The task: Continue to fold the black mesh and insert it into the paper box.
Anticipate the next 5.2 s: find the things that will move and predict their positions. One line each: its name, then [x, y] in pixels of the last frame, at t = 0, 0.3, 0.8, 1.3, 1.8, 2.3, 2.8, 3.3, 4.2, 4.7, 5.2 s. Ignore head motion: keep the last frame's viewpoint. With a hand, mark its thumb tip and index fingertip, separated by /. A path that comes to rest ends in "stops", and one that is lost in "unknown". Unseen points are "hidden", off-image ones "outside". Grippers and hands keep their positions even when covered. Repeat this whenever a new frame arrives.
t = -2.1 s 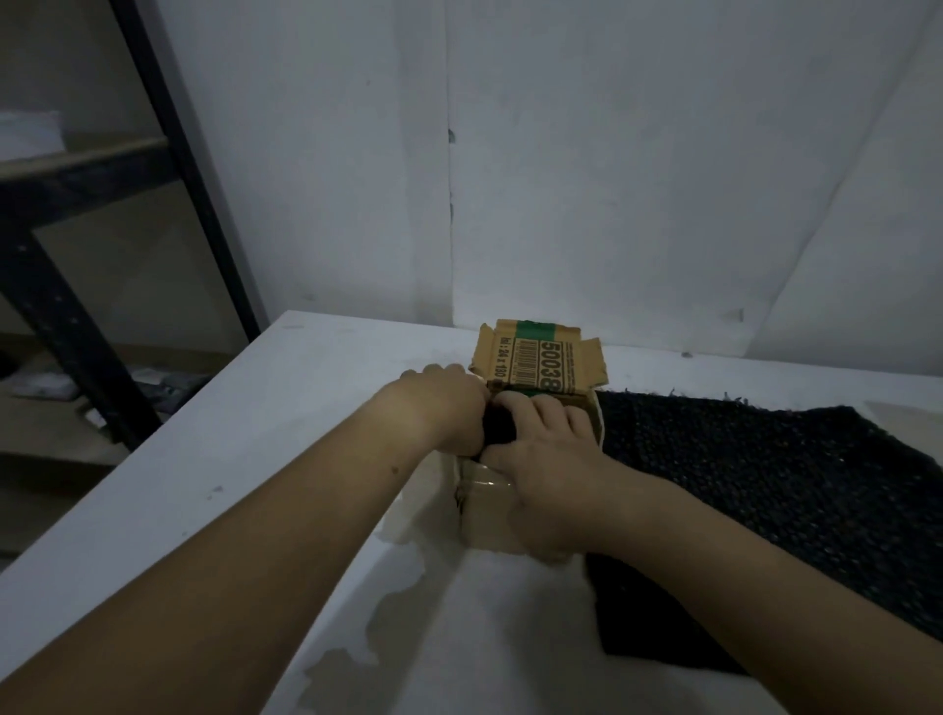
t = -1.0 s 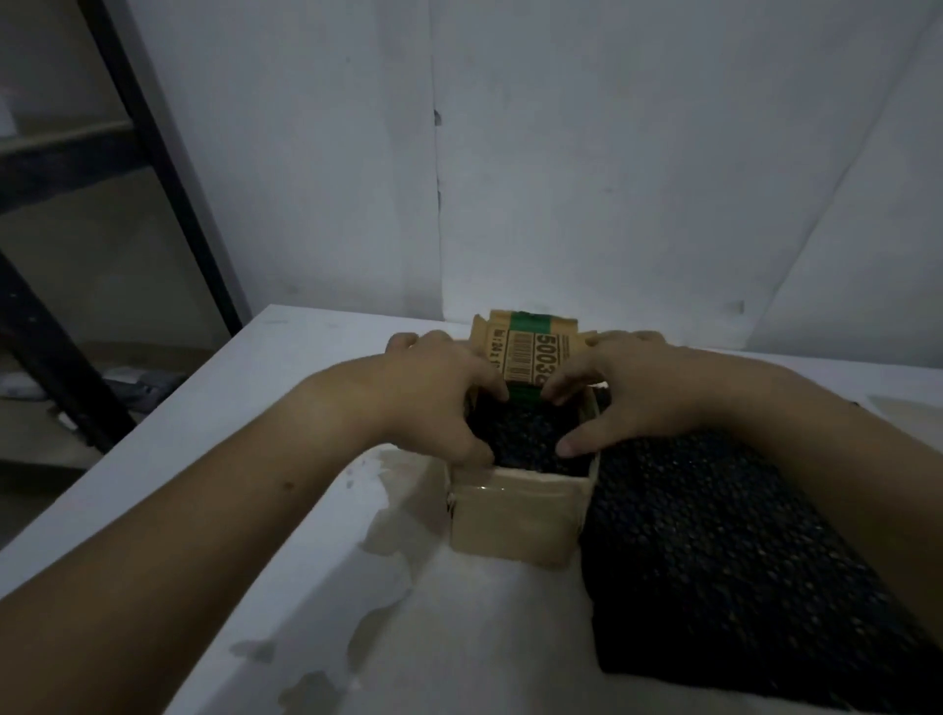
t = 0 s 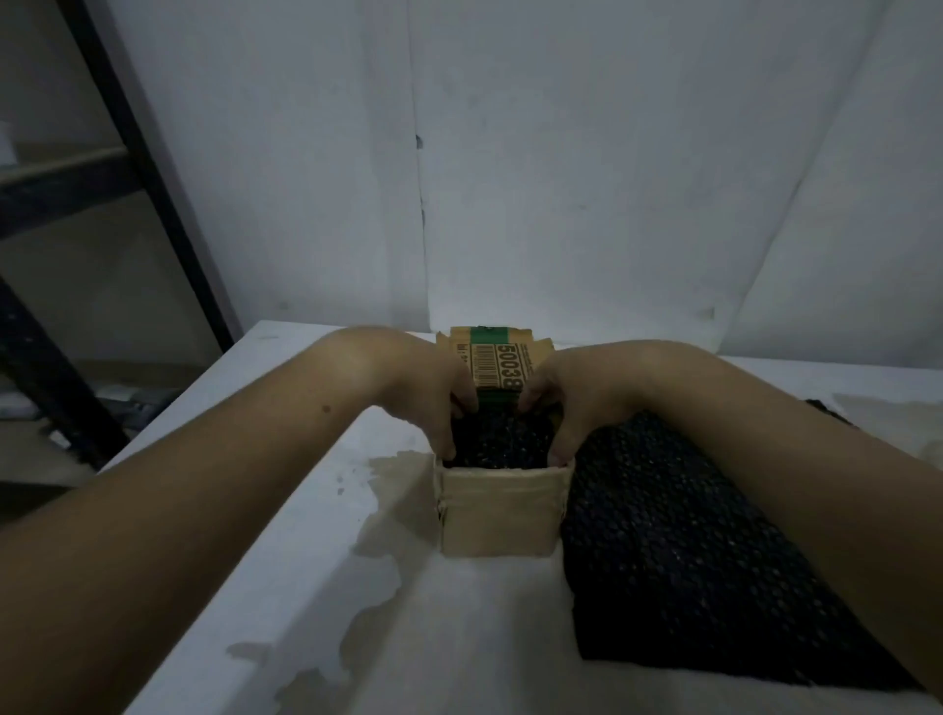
black mesh sheet: [502, 439] [499, 442] [503, 436] [498, 436] [476, 430] [476, 430] [476, 430] hidden hidden hidden hidden
black mesh sheet: [722, 516] [722, 516] [722, 516] [722, 516] [722, 516] [768, 510] [794, 452] [482, 357] [493, 402] [496, 414] [506, 410]
left hand: [460, 455]/[476, 404] [453, 450]/[459, 432] [485, 464]/[495, 425] [484, 460]/[493, 418] [661, 493]/[666, 459] [685, 535]/[631, 484] [786, 483]/[764, 471] [417, 400]/[375, 337] [501, 443]/[465, 448] [480, 425]/[470, 364] [509, 441]/[468, 449]
right hand: [546, 468]/[516, 406] [546, 438]/[532, 422] [513, 465]/[511, 406] [507, 471]/[506, 405] [689, 486]/[687, 433] [783, 526]/[790, 534] [896, 440]/[881, 454] [535, 375]/[538, 386] [501, 420]/[514, 380] [517, 428]/[534, 426] [511, 427]/[514, 415]

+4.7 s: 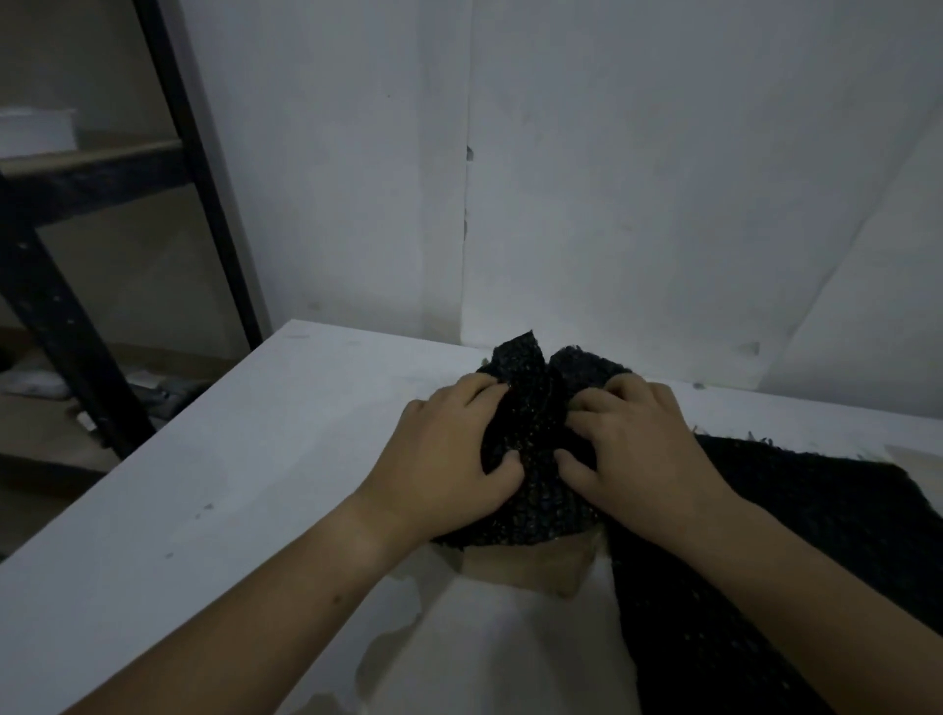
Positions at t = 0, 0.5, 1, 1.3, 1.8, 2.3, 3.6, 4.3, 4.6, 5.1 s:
black mesh sheet: [536, 439] [547, 436] [553, 433] [556, 454] [540, 459] [559, 462] [556, 470] [552, 474] [536, 476] [529, 468]
left hand: [521, 451]/[511, 384] [550, 470]/[504, 474] [543, 459]/[519, 426] [548, 463]/[522, 438] [551, 465]/[498, 466] [553, 466]/[505, 465] [552, 467]/[504, 466] [550, 474]/[508, 474] [511, 468]/[499, 439] [495, 483]/[503, 440]
right hand: [558, 456]/[573, 455] [551, 455]/[553, 441] [543, 452]/[525, 433] [588, 420]/[586, 374] [559, 445]/[553, 440] [604, 476]/[619, 459] [563, 536]/[569, 450] [579, 564]/[603, 540] [577, 533]/[579, 511] [554, 537]/[586, 548]

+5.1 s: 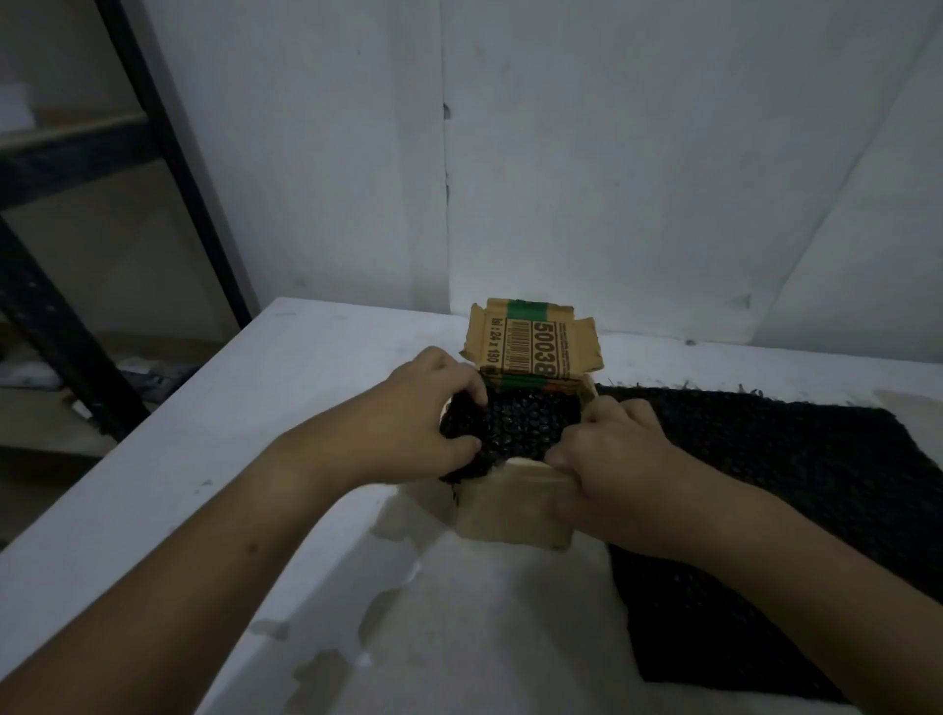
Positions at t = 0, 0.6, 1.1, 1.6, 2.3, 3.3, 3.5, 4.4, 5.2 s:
black mesh sheet: [516, 427] [484, 425] [496, 420] [488, 421] [527, 426] [524, 425] stops
left hand: [483, 444]/[490, 403] [479, 392]/[494, 382] [472, 421]/[457, 383] [461, 435]/[459, 431] [485, 411]/[468, 365] [466, 435]/[481, 422] [466, 440]/[486, 415] [458, 411]/[460, 413] [700, 533]/[692, 483]
right hand: [543, 493]/[574, 501] [522, 501]/[492, 474] [505, 455]/[496, 427] [467, 452]/[484, 425] [556, 453]/[548, 384] [556, 462]/[543, 389] [554, 462]/[551, 409] [569, 434]/[564, 418] [791, 523]/[801, 470]

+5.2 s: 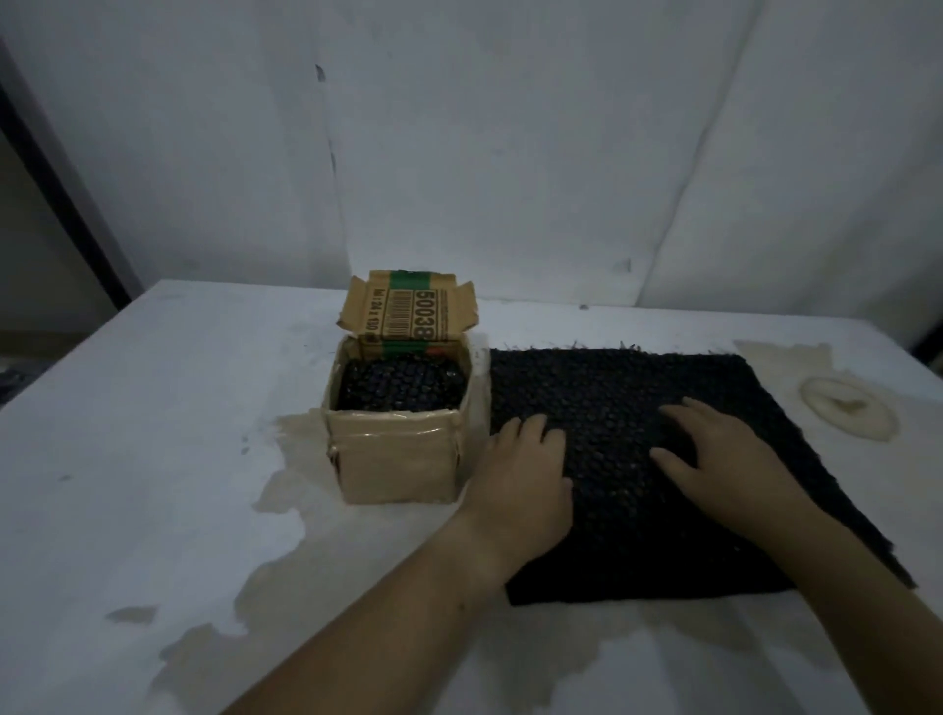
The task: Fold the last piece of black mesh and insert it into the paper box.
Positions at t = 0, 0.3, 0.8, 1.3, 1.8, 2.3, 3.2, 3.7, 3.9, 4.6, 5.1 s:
black mesh sheet: [656, 469] [661, 468] [626, 387] [396, 322] [434, 407] [416, 422] [414, 437] [412, 434] [415, 435] stops
left hand: [568, 471]/[565, 428] [555, 461]/[564, 463] [549, 260]/[564, 258] [204, 145]/[242, 160] [363, 338]/[367, 400] [397, 412]/[411, 366] [394, 430]/[399, 351] [397, 446]/[388, 376] [403, 451]/[394, 359] [409, 456]/[392, 382] [406, 457]/[396, 377]
right hand: [649, 455]/[660, 410] [673, 467]/[685, 476] [711, 321]/[702, 345] [471, 217]/[481, 246] [442, 382]/[455, 378] [420, 394]/[424, 358] [440, 384]/[437, 373] [436, 380]/[381, 343] [442, 397]/[399, 355] [449, 368]/[451, 366] [418, 384]/[439, 383]

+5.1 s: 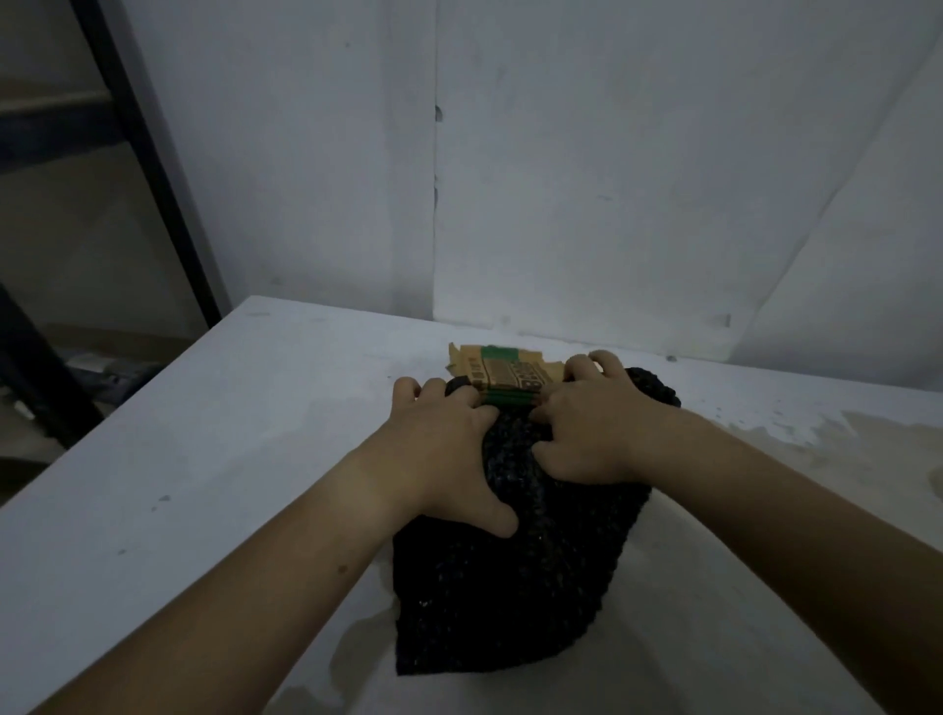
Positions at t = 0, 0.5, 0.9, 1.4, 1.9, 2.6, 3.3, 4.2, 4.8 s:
black mesh sheet: [526, 509] [533, 515] [532, 514] [530, 521] [532, 517] [531, 515] [529, 512] [513, 513] [504, 508]
left hand: [520, 528]/[499, 431] [523, 529]/[498, 428] [524, 529]/[497, 434] [527, 528]/[498, 437] [527, 530]/[496, 432] [523, 528]/[497, 430] [524, 531]/[497, 435] [516, 488]/[504, 418] [505, 485]/[508, 424]
right hand: [527, 444]/[539, 439] [599, 430]/[589, 420] [558, 412]/[549, 415] [517, 440]/[575, 457] [592, 431]/[584, 407] [553, 541]/[562, 461] [632, 538]/[622, 472] [577, 552]/[577, 502] [574, 555]/[554, 457]

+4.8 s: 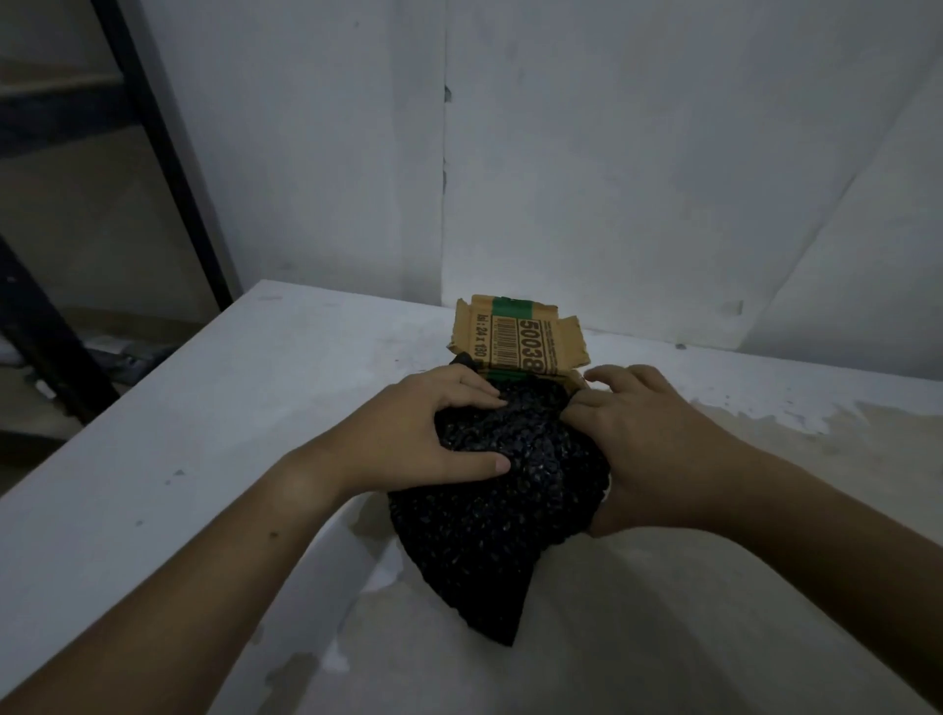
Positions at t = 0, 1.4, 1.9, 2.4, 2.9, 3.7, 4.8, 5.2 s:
black mesh sheet: [508, 486] [496, 450] [504, 390] [507, 389] [518, 396] [493, 412] [483, 399] [468, 388]
left hand: [509, 464]/[513, 405] [453, 495]/[442, 431] [450, 391]/[439, 386] [458, 417]/[462, 407] [460, 392]/[456, 425] [459, 396]/[469, 420] [448, 405]/[427, 366] [443, 396]/[449, 370]
right hand: [576, 533]/[559, 439] [572, 447]/[574, 433] [550, 464]/[547, 430] [564, 516]/[551, 449] [554, 505]/[553, 464] [514, 493]/[502, 457] [487, 511]/[464, 442] [474, 487]/[445, 431]

